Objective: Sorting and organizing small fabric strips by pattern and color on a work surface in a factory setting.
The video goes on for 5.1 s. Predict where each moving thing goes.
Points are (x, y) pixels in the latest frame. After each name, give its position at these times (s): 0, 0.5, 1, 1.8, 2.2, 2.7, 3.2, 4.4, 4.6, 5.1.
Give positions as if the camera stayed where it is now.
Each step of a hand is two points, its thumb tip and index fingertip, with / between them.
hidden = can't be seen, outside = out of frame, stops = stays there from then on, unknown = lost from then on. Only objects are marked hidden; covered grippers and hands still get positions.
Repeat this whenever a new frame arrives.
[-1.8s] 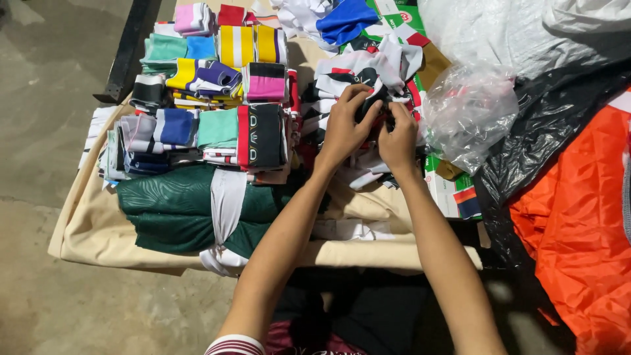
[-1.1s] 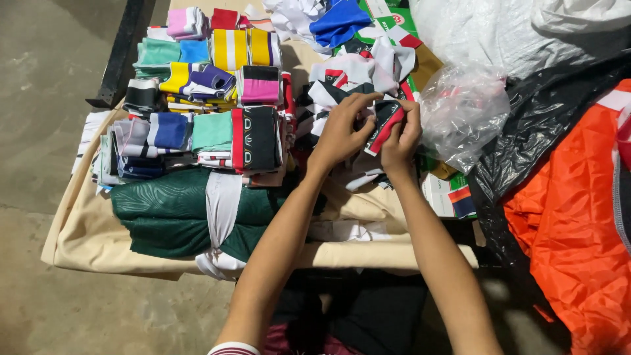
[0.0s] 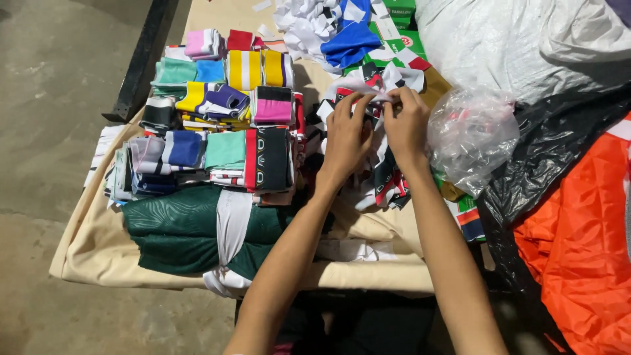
black fabric strip with red edge and white lettering: (380, 123) (392, 125) (390, 123) (405, 115) (415, 115) (370, 143) (387, 132) (369, 135) (371, 143) (378, 146)
left hand: (367, 126)/(373, 95) (381, 142)/(378, 110) (384, 124)/(384, 118) (384, 141)/(391, 125) (400, 140)/(390, 151) (367, 112)/(372, 124) (368, 127)/(379, 119) (347, 105)/(360, 109) (360, 110)/(364, 109) (382, 129)/(378, 114)
right hand: (389, 103)/(391, 96) (405, 123)/(408, 134) (393, 125)/(393, 130) (428, 120)/(418, 118) (439, 117)/(440, 108) (378, 145)/(370, 143) (397, 122)/(394, 123) (382, 137)/(388, 119) (388, 132)/(385, 122) (388, 129)/(389, 138)

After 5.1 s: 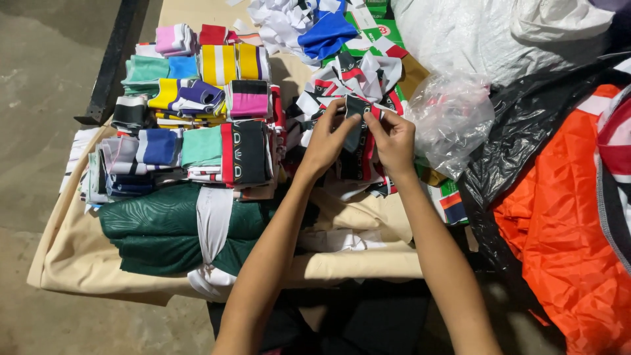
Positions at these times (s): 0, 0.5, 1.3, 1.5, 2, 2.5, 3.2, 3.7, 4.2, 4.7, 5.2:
black fabric strip with red edge and white lettering: (359, 133) (345, 134) (356, 135) (364, 133) (364, 130) (369, 133) (387, 135) (361, 129) (353, 132) (358, 145) (356, 149)
left hand: (361, 115)/(356, 100) (328, 86)/(322, 74) (292, 92)/(309, 80) (364, 119)/(365, 99) (358, 127)/(353, 87) (363, 121)/(360, 118) (360, 135)/(364, 122) (317, 96)/(324, 92) (349, 108)/(350, 106) (358, 129)/(357, 128) (364, 122)/(367, 124)
right hand: (368, 116)/(369, 124) (348, 135)/(353, 138) (384, 109)/(382, 110) (379, 112)/(378, 107) (373, 113)/(370, 116) (389, 118)/(390, 127) (414, 119)/(410, 127) (381, 118)/(373, 125) (381, 120)/(378, 111) (378, 135)/(377, 121) (381, 110)/(392, 109)

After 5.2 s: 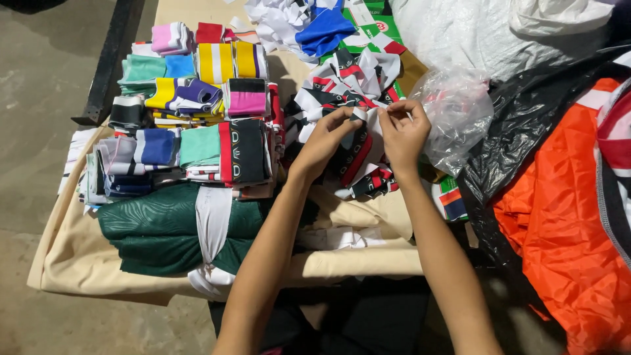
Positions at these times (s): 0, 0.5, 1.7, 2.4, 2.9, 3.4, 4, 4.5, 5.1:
black fabric strip with red edge and white lettering: (355, 148) (356, 146) (359, 147) (355, 147) (357, 144) (356, 142) (345, 137) (331, 128) (340, 123)
left hand: (363, 121)/(366, 122) (358, 115)/(360, 112) (366, 120)/(365, 111) (358, 111)/(349, 97) (355, 109)/(346, 95) (356, 109)/(356, 99) (328, 99)/(339, 105) (292, 81)/(309, 84) (286, 83)/(300, 82)
right hand: (380, 108)/(391, 107) (381, 105)/(390, 107) (384, 108)/(389, 113) (369, 112)/(369, 114) (374, 110)/(372, 120) (372, 107)/(372, 118) (365, 113)/(378, 116) (339, 145)/(348, 139) (360, 124)/(367, 107)

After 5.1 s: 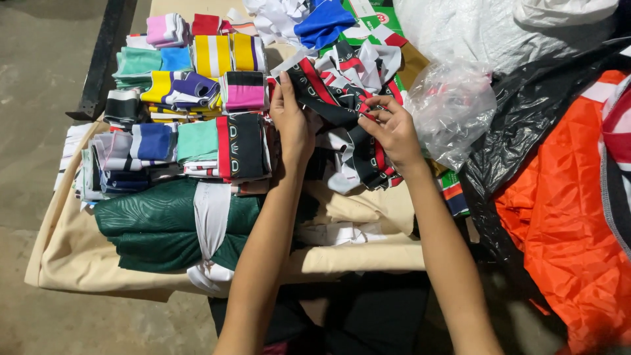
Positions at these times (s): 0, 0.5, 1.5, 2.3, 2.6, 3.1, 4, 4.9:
black fabric strip with red edge and white lettering: (340, 116) (360, 133) (356, 111) (359, 105) (359, 109) (352, 113) (392, 110) (363, 117)
left hand: (285, 76)/(299, 75) (366, 108)/(358, 103) (302, 69)/(312, 75) (357, 103)/(355, 100) (325, 86)/(336, 76) (292, 76)/(302, 68) (282, 81)/(296, 72) (357, 102)/(375, 79)
right hand: (360, 118)/(368, 100) (357, 116)/(366, 105) (381, 99)/(379, 89) (370, 104)/(366, 106) (400, 94)/(393, 103) (421, 93)/(408, 105) (509, 76)/(484, 94) (369, 96)/(359, 108)

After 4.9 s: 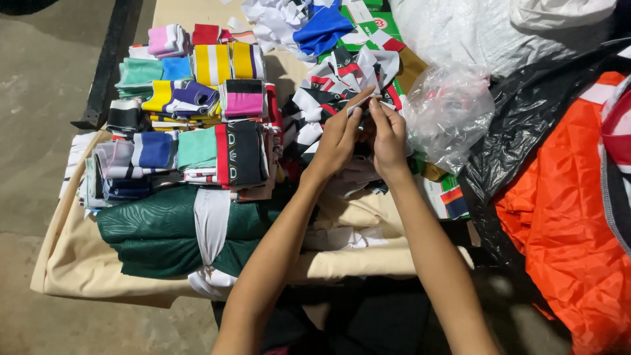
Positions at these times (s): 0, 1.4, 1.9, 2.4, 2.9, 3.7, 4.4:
black fabric strip with red edge and white lettering: (365, 123) (365, 118) (366, 105) (367, 105) (356, 128) (348, 122) (345, 123)
left hand: (358, 109)/(376, 86) (358, 132)/(362, 76) (374, 125)/(368, 127) (376, 121)/(394, 137) (325, 98)/(366, 113) (343, 105)/(352, 119) (341, 102)/(342, 109)
right hand: (371, 102)/(360, 114) (372, 104)/(369, 109) (389, 70)/(385, 68) (381, 50)/(375, 48) (355, 107)/(352, 104) (352, 143)/(349, 139) (353, 147)/(347, 143)

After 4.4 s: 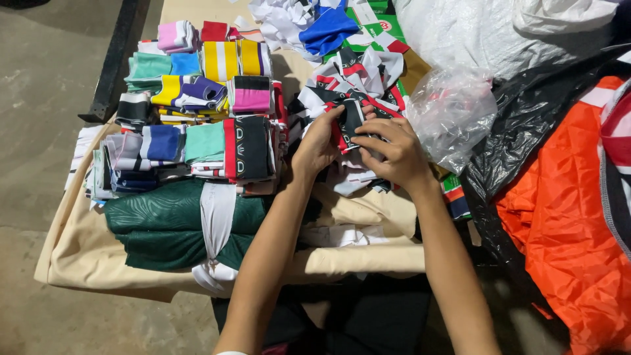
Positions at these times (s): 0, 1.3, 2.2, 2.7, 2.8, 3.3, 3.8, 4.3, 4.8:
black fabric strip with red edge and white lettering: (349, 123) (245, 152) (248, 145) stops
black fabric strip with red edge and white lettering: hidden hidden (349, 105) (358, 106) (360, 105) (363, 114) (377, 116) (383, 118) (389, 119)
left hand: (346, 102)/(347, 110) (367, 110)/(364, 122) (350, 127)/(345, 114) (353, 116)/(349, 114) (360, 113)/(354, 114) (365, 113)/(368, 108) (375, 114)/(387, 99) (372, 127)/(374, 86) (372, 118)/(370, 109)
right hand: (358, 147)/(353, 142) (241, 128)/(231, 119) (354, 98)/(354, 86) (367, 119)/(369, 109) (365, 121)/(368, 112) (375, 141)/(373, 116) (365, 126)/(368, 114) (375, 118)/(384, 103) (397, 107)/(395, 106)

